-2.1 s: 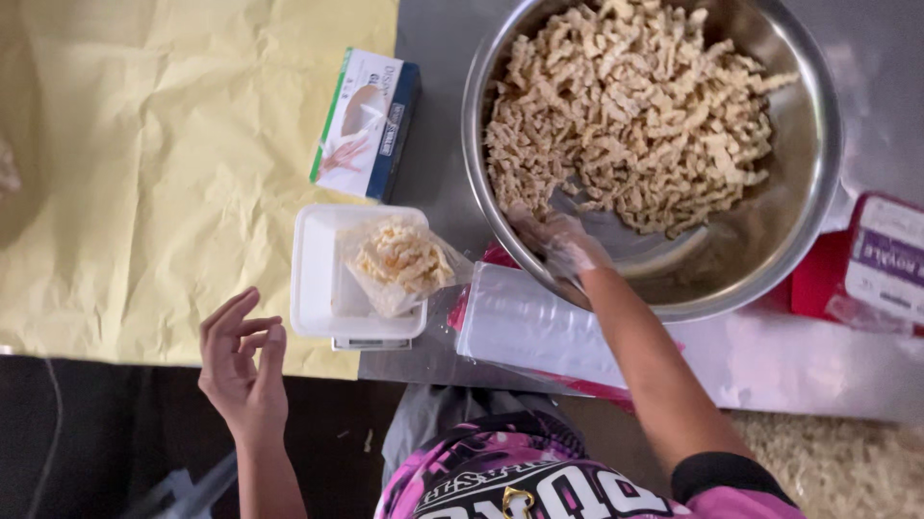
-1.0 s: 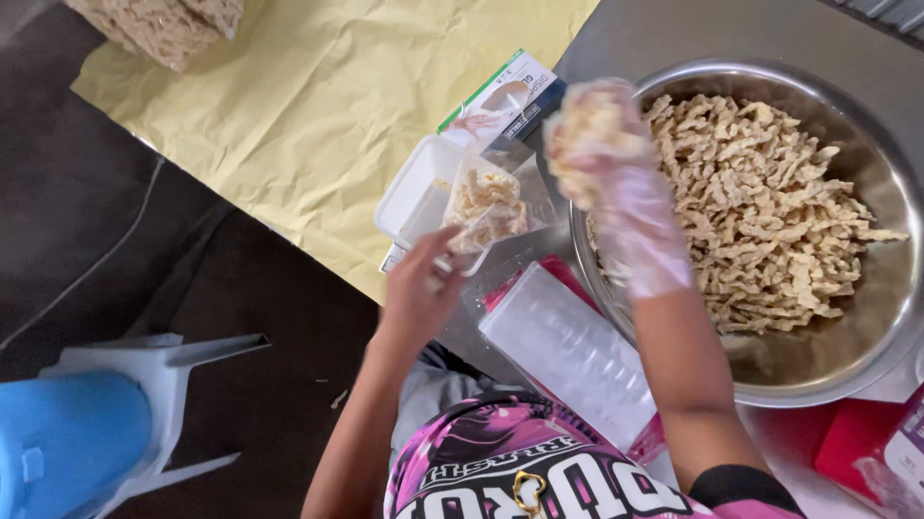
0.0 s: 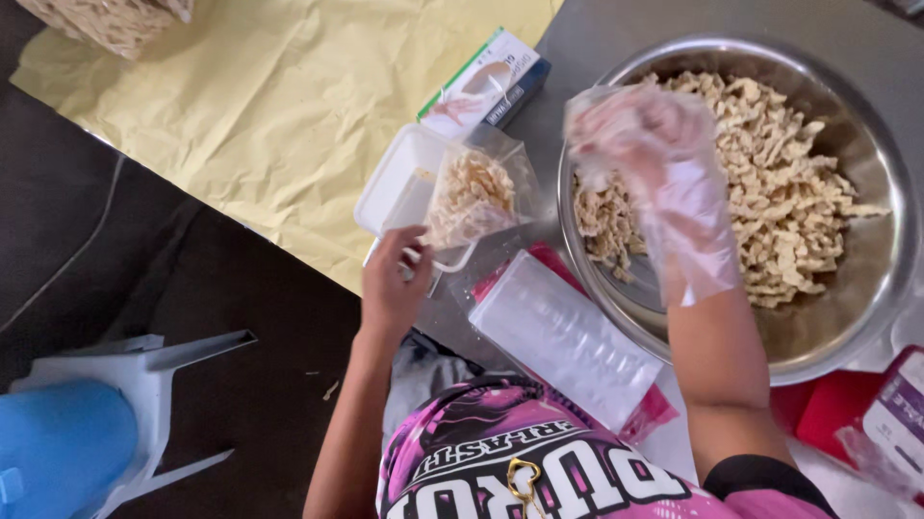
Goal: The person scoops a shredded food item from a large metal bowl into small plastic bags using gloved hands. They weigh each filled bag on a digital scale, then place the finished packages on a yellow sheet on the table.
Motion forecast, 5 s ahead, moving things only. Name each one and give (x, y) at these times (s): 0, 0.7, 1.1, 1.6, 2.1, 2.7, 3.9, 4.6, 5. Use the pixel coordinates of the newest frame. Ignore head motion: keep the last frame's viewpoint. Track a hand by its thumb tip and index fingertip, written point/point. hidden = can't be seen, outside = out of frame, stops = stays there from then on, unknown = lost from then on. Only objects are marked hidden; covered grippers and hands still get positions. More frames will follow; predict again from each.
left hand: (430, 254)/(423, 234) (373, 422)/(369, 423) (381, 388)/(374, 385) (374, 416)/(370, 417) (379, 398)/(375, 395) (380, 383)/(375, 381) (380, 376)/(375, 373) (387, 387)/(380, 384) (377, 393)/(371, 391)
right hand: (608, 145)/(601, 135) (577, 245)/(593, 236) (596, 246)/(592, 248) (593, 244)/(609, 239) (554, 252)/(564, 253) (643, 232)/(659, 231) (610, 261)/(624, 261) (593, 270)/(588, 266) (565, 162)/(576, 133)

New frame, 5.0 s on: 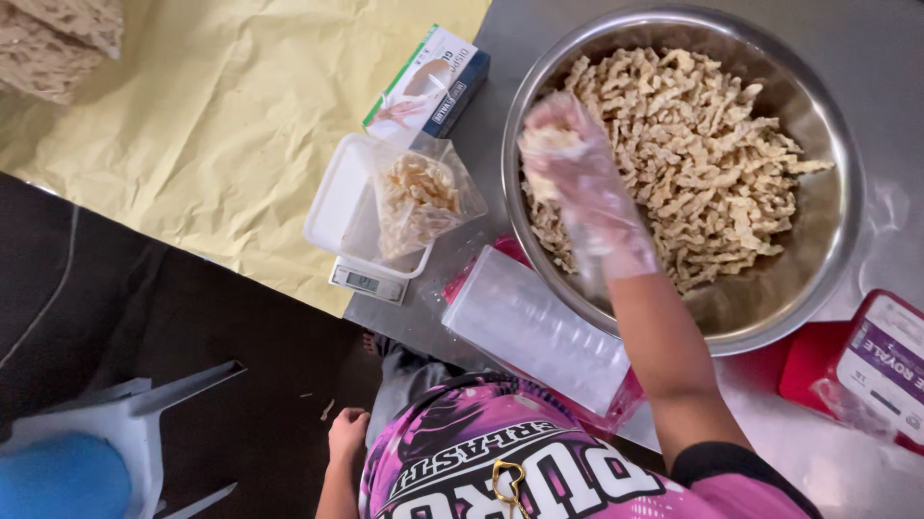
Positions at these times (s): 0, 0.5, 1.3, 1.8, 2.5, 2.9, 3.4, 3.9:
clear plastic bag of fried strips: (417, 198) (417, 198) (417, 198) (417, 198) (417, 198) (417, 198) (384, 143) outside
left hand: (370, 407)/(364, 404) (373, 409)/(367, 406) (375, 412)/(370, 409) (375, 415)/(371, 412) (374, 412)/(369, 408) (396, 261)/(406, 210) (339, 111)/(357, 92) outside
right hand: (526, 159)/(535, 129) (409, 155)/(418, 138) (405, 152)/(418, 123) (405, 158)/(407, 158) (437, 125)/(441, 116) (601, 207)/(611, 203) (654, 344)/(666, 352) (551, 322)/(565, 325)

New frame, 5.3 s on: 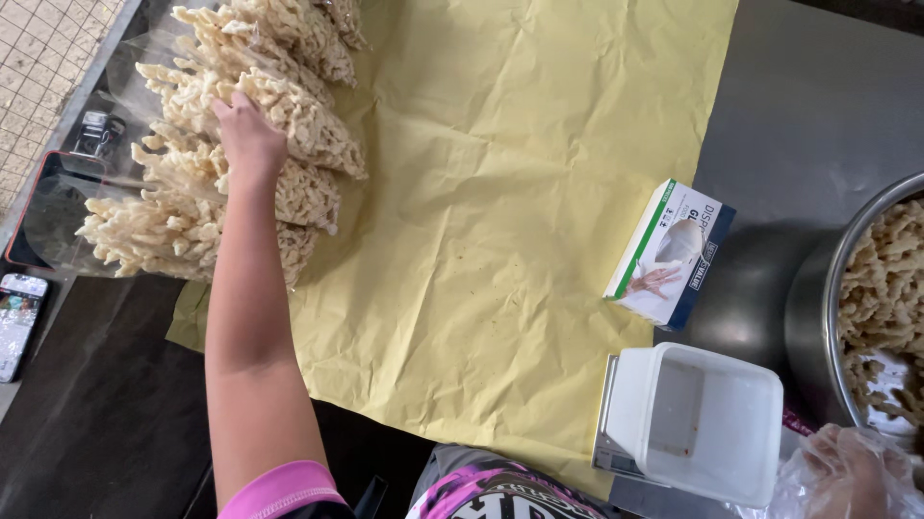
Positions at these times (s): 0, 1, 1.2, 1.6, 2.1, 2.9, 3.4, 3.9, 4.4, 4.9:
clear plastic bag for fried strips: hidden hidden hidden hidden hidden (774, 462) (788, 460) (809, 475) outside outside
left hand: (260, 131)/(253, 114) (573, 491)/(563, 487) (670, 499)/(681, 497) outside outside (881, 511)/(860, 491) (859, 491)/(858, 488) (850, 511)/(847, 516) outside outside
right hand: (845, 441)/(846, 450) outside outside outside outside outside outside outside outside outside/(892, 301)

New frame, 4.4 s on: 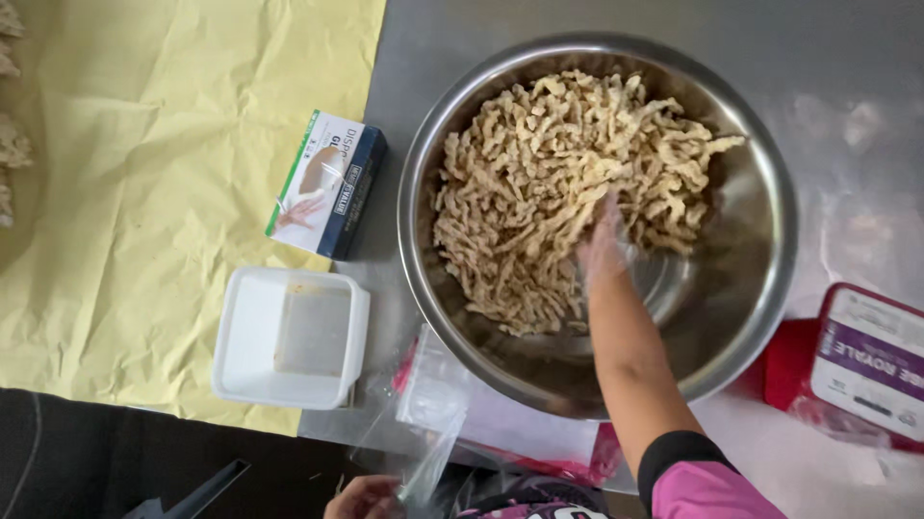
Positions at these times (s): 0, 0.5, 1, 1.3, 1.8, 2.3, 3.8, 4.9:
clear plastic bag for fried strips: (416, 440) (390, 476) (421, 379) (511, 341) (508, 363) (519, 365) (407, 395) (447, 361)
left hand: (394, 490)/(398, 471) (344, 516)/(346, 485) (500, 326)/(484, 323) (518, 314)/(513, 286) (510, 330)/(507, 285) (504, 334)/(505, 288) (369, 433)/(370, 371) (436, 368)/(423, 304)
right hand: (599, 193)/(590, 198) (559, 209)/(545, 210) (627, 229)/(588, 209) (640, 251)/(584, 217) (629, 238)/(603, 229) (585, 284)/(562, 251) (515, 229)/(498, 239) (589, 265)/(525, 213)

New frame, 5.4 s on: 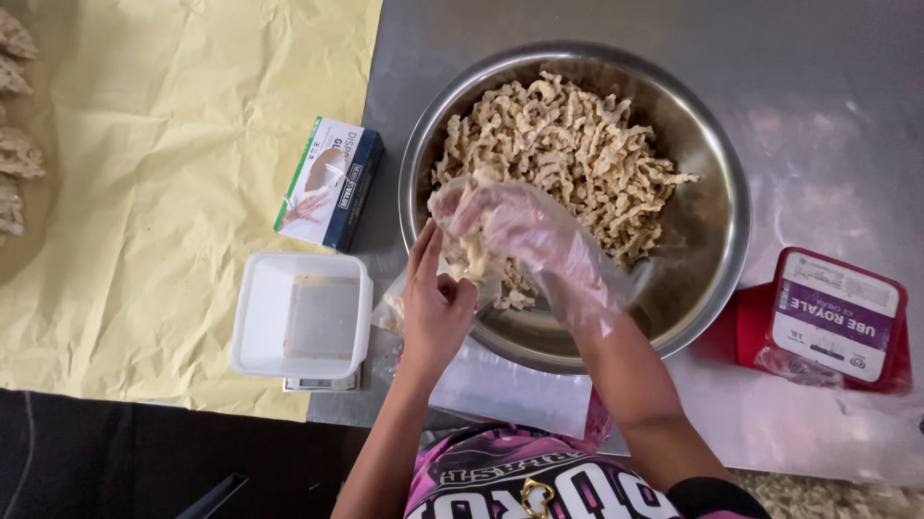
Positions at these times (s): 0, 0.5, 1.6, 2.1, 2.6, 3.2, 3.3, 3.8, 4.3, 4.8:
clear plastic bag for fried strips: (445, 281) (421, 304) (453, 254) (440, 258) (445, 251) (417, 309) (417, 304) (422, 302) (472, 250) (422, 275)
left hand: (460, 281)/(437, 222) (412, 336)/(388, 300) (436, 287)/(426, 231) (453, 263)/(432, 211) (429, 275)/(401, 219) (397, 354)/(368, 290) (396, 358)/(370, 294) (396, 366)/(380, 302) (468, 285)/(449, 211) (515, 248)/(475, 180)
right hand: (494, 239)/(469, 199) (561, 231)/(559, 233) (576, 151)/(534, 142) (523, 191)/(509, 171) (522, 216)/(517, 171) (546, 222)/(545, 236) (537, 206)/(536, 220) (537, 191)/(522, 196) (609, 149)/(575, 140) (597, 148)/(571, 148)

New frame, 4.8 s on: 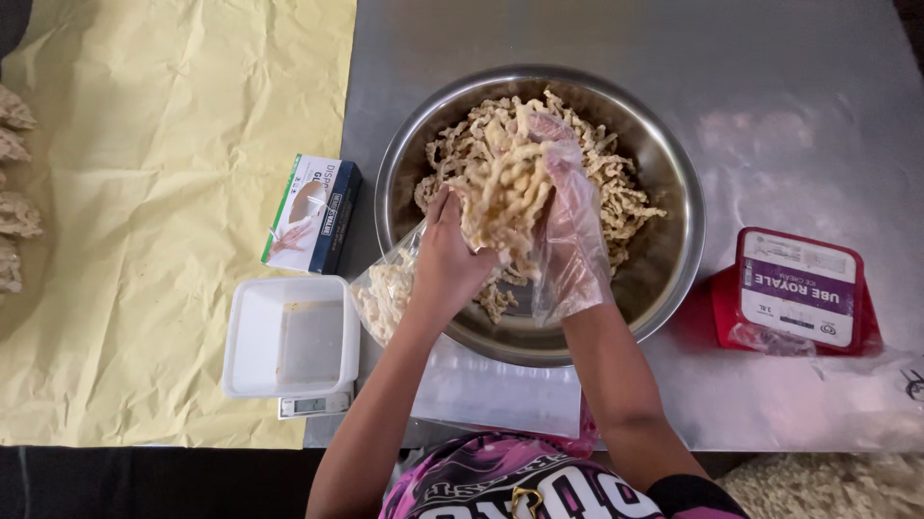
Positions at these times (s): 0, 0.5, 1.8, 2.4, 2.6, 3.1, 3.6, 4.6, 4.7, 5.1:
clear plastic bag for fried strips: (404, 281) (411, 278) (397, 298) (394, 306) (396, 296) (433, 275) (415, 293) (430, 273) (429, 275) (433, 262)
left hand: (490, 250)/(448, 189) (483, 251)/(440, 182) (387, 333)/(351, 285) (393, 352)/(357, 291) (396, 347)/(360, 280) (447, 311)/(414, 235) (473, 271)/(424, 204) (452, 281)/(404, 214) (450, 282)/(405, 215) (442, 295)/(394, 230)
right hand: (553, 149)/(532, 152) (520, 183)/(518, 146) (526, 255)/(538, 257) (474, 205)/(452, 204) (484, 200)/(452, 195) (562, 134)/(513, 121) (510, 187)/(506, 175) (466, 179)/(422, 130) (428, 207)/(417, 156) (463, 219)/(420, 154)

